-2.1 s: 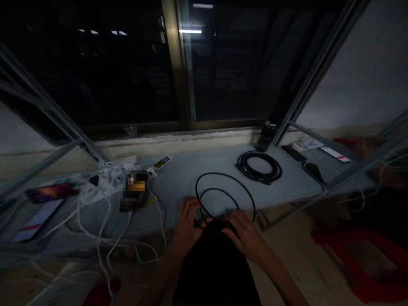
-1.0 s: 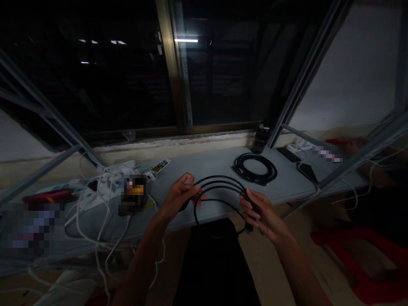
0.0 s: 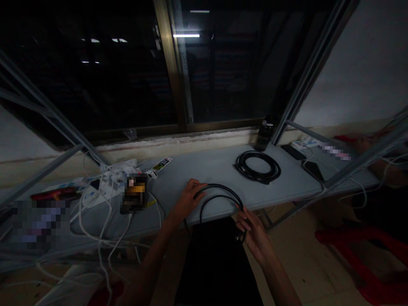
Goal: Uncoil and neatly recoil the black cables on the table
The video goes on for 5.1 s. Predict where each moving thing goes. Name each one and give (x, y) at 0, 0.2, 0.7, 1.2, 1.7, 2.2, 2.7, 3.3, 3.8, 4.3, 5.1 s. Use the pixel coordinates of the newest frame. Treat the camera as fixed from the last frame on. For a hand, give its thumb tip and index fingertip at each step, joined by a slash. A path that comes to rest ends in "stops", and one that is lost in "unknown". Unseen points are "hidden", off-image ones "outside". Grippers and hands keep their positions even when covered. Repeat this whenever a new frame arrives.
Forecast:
black cable: (215, 211) (217, 212) (207, 209) (218, 202) (213, 206) (221, 206) (188, 170) (189, 190) (204, 185) (200, 188) (189, 173)
left hand: (206, 192)/(208, 186) (204, 190)/(207, 184) (185, 179)/(187, 179) (196, 203)/(197, 197) (191, 195)/(192, 197) (210, 211)/(212, 209) (201, 177)/(209, 175) (198, 212)/(205, 198) (195, 201)/(199, 202) (190, 201)/(192, 201) (201, 181)/(200, 181)
right hand: (244, 208)/(243, 213) (245, 207)/(245, 214) (230, 214)/(228, 220) (243, 191)/(240, 200) (243, 201)/(228, 203) (246, 200)/(237, 214) (179, 178)/(187, 180) (178, 211)/(184, 203) (218, 176)/(216, 185) (209, 192)/(214, 189) unknown

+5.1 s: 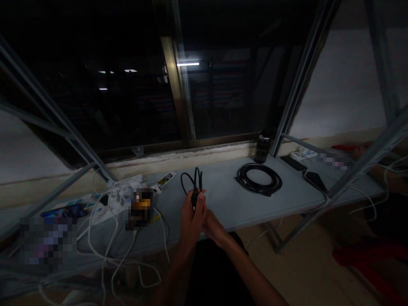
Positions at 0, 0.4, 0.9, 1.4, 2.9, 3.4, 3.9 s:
left hand: (205, 194)/(204, 194) (214, 185)/(211, 187) (211, 201)/(206, 194) (203, 206)/(204, 198) (210, 204)/(214, 200) (260, 172)/(256, 170) (258, 123)/(261, 126)

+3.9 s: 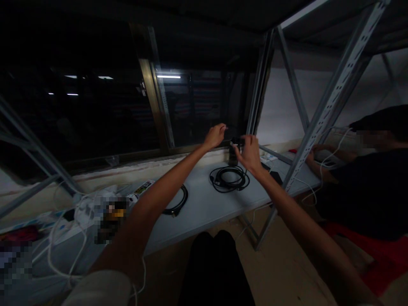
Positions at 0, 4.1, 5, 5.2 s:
black cable: (229, 170) (211, 234) (219, 217) (180, 181)
left hand: (224, 133)/(226, 135) (190, 222)/(196, 227) (203, 244)/(213, 234) (181, 203)/(184, 192)
right hand: (232, 154)/(237, 147) (230, 242)/(225, 244) (222, 221)/(214, 240) (160, 198)/(169, 197)

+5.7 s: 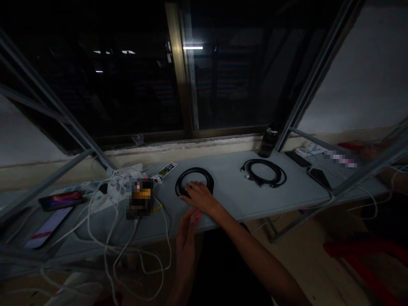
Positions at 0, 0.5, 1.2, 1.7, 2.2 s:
right hand: (180, 199)/(187, 193) (222, 190)/(222, 191) (244, 193)/(244, 196) (244, 191)/(244, 193) (247, 166)/(243, 165)

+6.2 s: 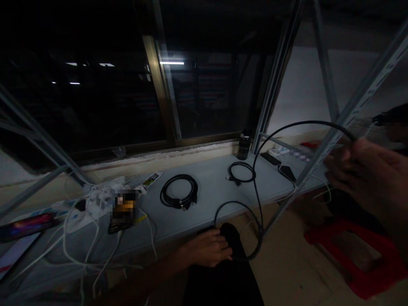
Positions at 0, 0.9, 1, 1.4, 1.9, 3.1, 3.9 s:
black cable: (258, 196) (220, 214) (219, 216) (221, 223) (209, 204) (177, 189) (177, 189)
left hand: (230, 261)/(225, 259) (202, 235)/(199, 216) (196, 232)/(199, 220) (194, 221)/(201, 221) (184, 195)/(190, 197) (213, 189)/(213, 191) (223, 198)/(223, 200)

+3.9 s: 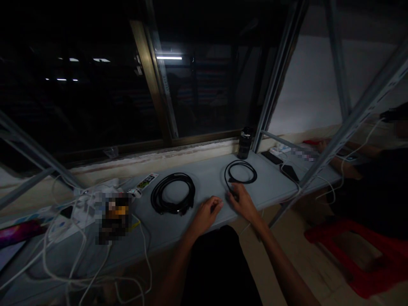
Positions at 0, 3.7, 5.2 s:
black cable: (240, 174) (265, 198) (232, 209)
left hand: (223, 203)/(222, 204) (235, 245)/(231, 240) (227, 241)/(218, 228)
right hand: (230, 193)/(231, 186) (361, 104)/(351, 135) (248, 204)/(247, 206)

